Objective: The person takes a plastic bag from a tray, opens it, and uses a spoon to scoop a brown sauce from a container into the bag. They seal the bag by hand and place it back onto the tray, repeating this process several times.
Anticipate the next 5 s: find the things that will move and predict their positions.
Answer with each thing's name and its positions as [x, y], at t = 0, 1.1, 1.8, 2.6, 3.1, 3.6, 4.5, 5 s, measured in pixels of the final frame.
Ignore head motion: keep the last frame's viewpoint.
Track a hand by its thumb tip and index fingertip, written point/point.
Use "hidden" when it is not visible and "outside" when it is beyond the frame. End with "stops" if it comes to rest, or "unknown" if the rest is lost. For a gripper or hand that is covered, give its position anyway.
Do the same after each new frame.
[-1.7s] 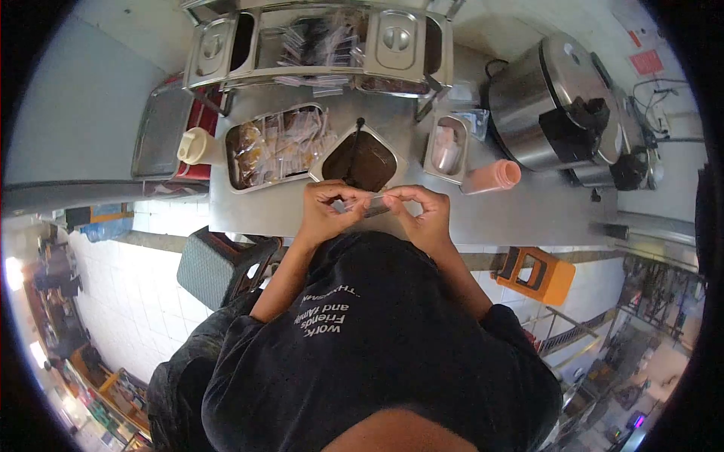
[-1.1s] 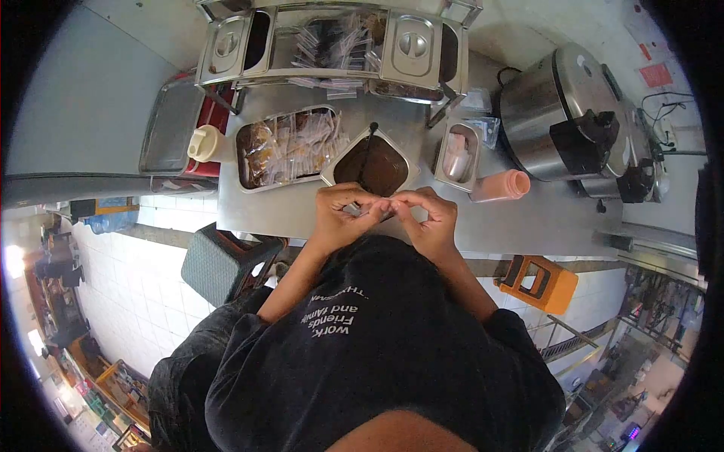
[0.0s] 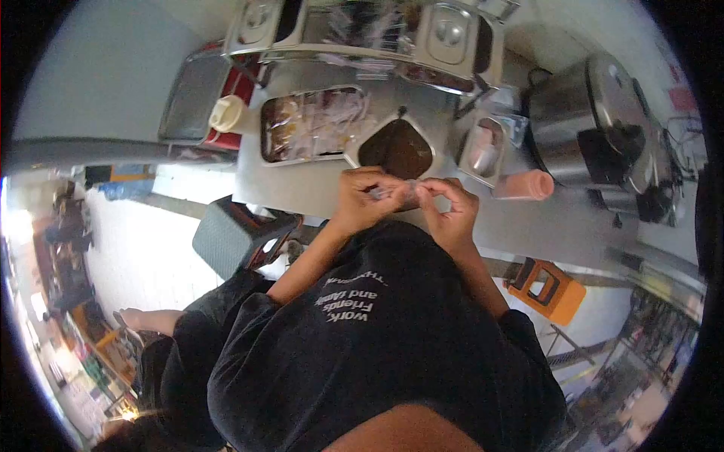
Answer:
small clear zip bag: [407, 194] [330, 147] hidden hidden hidden hidden hidden hidden
small clear zip bag: hidden [481, 144] [418, 157] [387, 169] [387, 166] [396, 174] [381, 175] [386, 192]
left hand: [405, 192]/[403, 188] [341, 157]/[329, 140] [418, 181]/[419, 161] [382, 176]/[387, 169] [389, 183]/[385, 171] [394, 200]/[389, 204] [377, 191]/[365, 197] [383, 208]/[383, 168]
right hand: [419, 191]/[422, 186] [486, 154]/[492, 145] [438, 166]/[446, 147] [402, 188]/[409, 173] [395, 196]/[407, 170] [394, 213]/[402, 204] [397, 215]/[393, 199] [389, 210]/[384, 204]

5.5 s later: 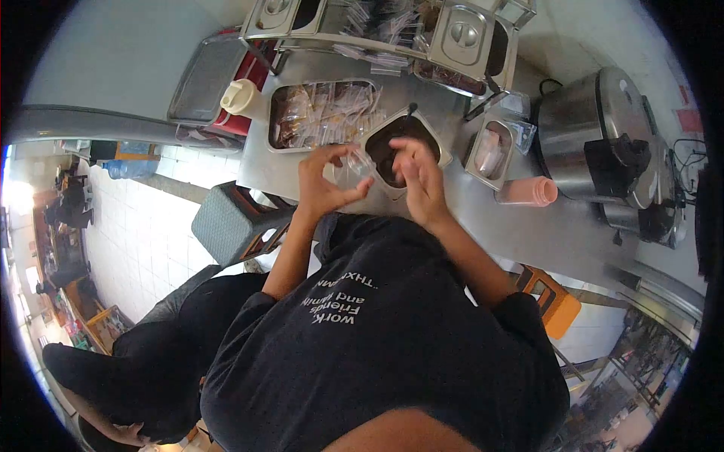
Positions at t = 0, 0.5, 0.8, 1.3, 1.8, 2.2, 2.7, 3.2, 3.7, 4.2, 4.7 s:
small clear zip bag: [358, 165] [390, 137] [397, 145] [400, 146] [381, 130] [337, 124] [388, 138] [407, 136] [411, 133] [402, 144] [359, 191]
black-handled spoon: [407, 122] hidden hidden hidden [423, 180] [421, 182] [448, 152] [446, 149] [450, 141] [445, 159] hidden
left hand: [365, 178]/[357, 149] [395, 136]/[389, 132] [404, 127]/[410, 131] [405, 121]/[411, 126] [374, 109]/[387, 114] [341, 122]/[338, 114] [397, 152]/[385, 119] [417, 153]/[404, 119] [418, 153]/[408, 114] [411, 163]/[399, 121] [337, 189]/[342, 176]
right hand: [392, 166]/[388, 154] [422, 146]/[423, 144] [446, 152]/[440, 140] [433, 190]/[435, 185] [433, 188]/[434, 186] [429, 189]/[432, 187] [463, 175]/[466, 169] [466, 174]/[471, 167] [478, 174]/[484, 165] [457, 179]/[460, 171] [374, 184]/[370, 178]

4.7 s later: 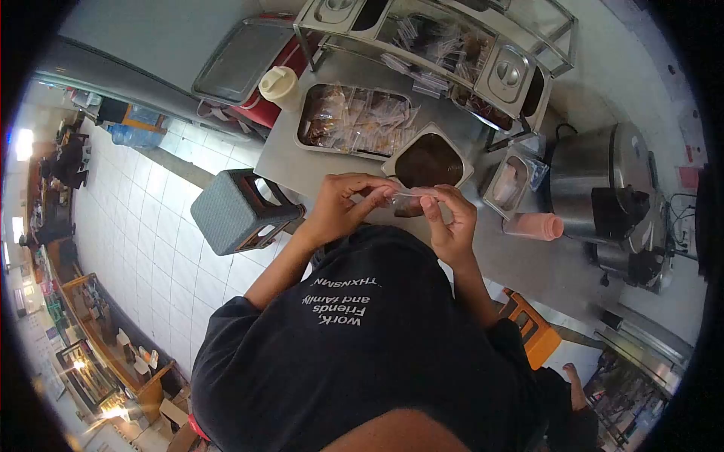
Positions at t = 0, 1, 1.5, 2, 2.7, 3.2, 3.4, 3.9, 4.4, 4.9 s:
small clear zip bag: [407, 201] [477, 89] [474, 86] [464, 99] [409, 133] [373, 175] [370, 181] [408, 193] [428, 185] [365, 164]
left hand: [386, 196]/[392, 184] [474, 61]/[479, 65] [486, 51]/[484, 60] [472, 72]/[481, 71] [377, 136]/[375, 125] [341, 194]/[338, 185] [340, 197]/[336, 191] [384, 201]/[376, 196] [406, 204]/[401, 193] [350, 150]/[350, 144]
right hand: [425, 198]/[420, 191] [503, 78]/[499, 74] [506, 72]/[510, 65] [491, 87]/[492, 76] [430, 122]/[429, 112] [406, 153]/[404, 147] [398, 179]/[398, 167] [428, 186]/[431, 177] [441, 182]/[442, 174] [427, 168]/[440, 139]

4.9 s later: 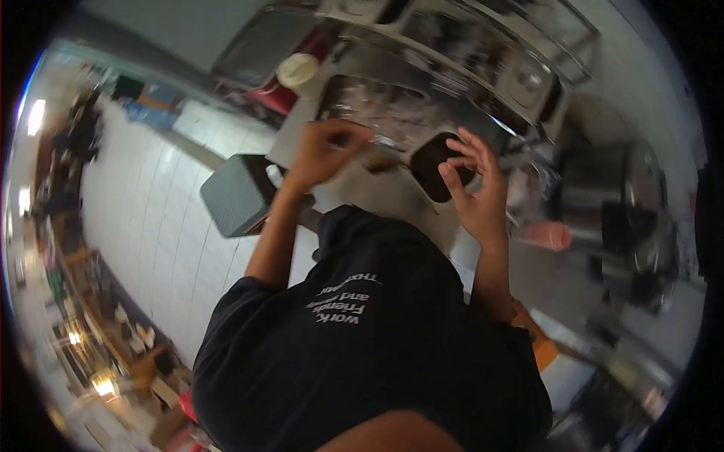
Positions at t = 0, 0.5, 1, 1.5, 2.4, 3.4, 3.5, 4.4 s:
small clear zip bag: [382, 155] [387, 117] hidden hidden hidden hidden hidden hidden
small clear zip bag: hidden hidden [536, 179] [477, 189] [450, 183] [468, 189] [469, 181] [419, 184]
left hand: [368, 140]/[369, 134] [394, 115]/[388, 102] [401, 186]/[401, 177] [467, 198]/[471, 188] [438, 205]/[437, 191] [436, 210]/[423, 214] [442, 198]/[431, 205] [401, 297]/[593, 236]
right hand: [445, 163]/[459, 136] [516, 191]/[523, 186] [521, 185]/[530, 178] [479, 199]/[494, 174] [443, 214]/[452, 198] [448, 225]/[460, 215] [440, 225]/[451, 208] [417, 216]/[418, 209]

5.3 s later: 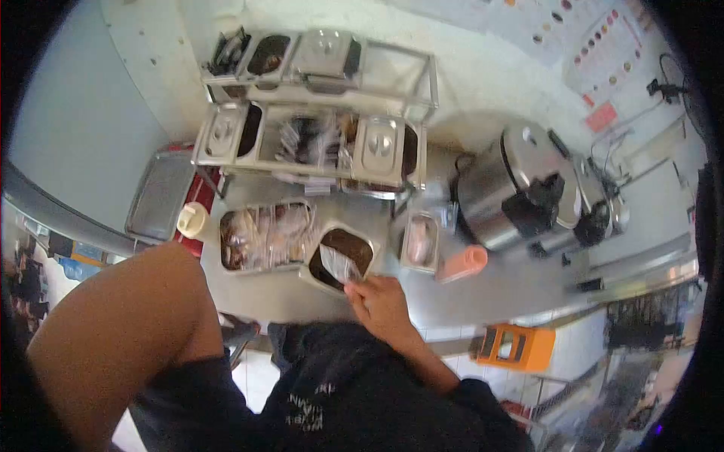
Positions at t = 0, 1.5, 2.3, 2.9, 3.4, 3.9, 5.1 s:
small clear zip bag: [339, 264] [296, 276] [352, 260] [310, 245] [311, 260] [347, 257] [349, 253]
black-handled spoon: hidden hidden hidden [348, 281] [370, 276] [385, 253] [381, 261]
left hand: [319, 392]/[392, 412] [287, 257]/[298, 255] [352, 240]/[353, 237] [299, 232]/[311, 229] [318, 271]/[303, 241] [355, 269]/[346, 240] [359, 266]/[344, 253]
right hand: [353, 287]/[352, 275] [353, 299]/[337, 301] [395, 271]/[392, 258] [367, 290]/[370, 288] [377, 283]/[380, 281] [404, 269]/[409, 266] [404, 278]/[410, 271]

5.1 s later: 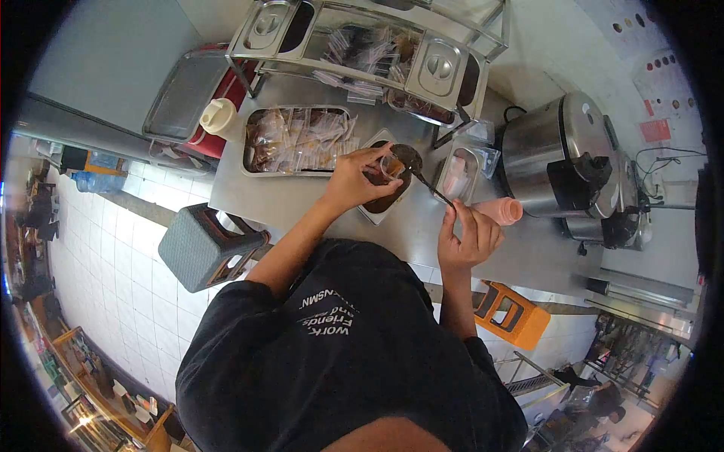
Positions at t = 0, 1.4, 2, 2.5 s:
small clear zip bag: [391, 167] [388, 177] [375, 181] [372, 183]
left hand: [399, 184]/[385, 166] [371, 176]/[371, 171] [360, 182]/[358, 177] [363, 185]/[360, 184]
right hand: [448, 207]/[456, 201] [404, 182]/[403, 176] [390, 182]/[393, 180] [386, 186]/[389, 183]

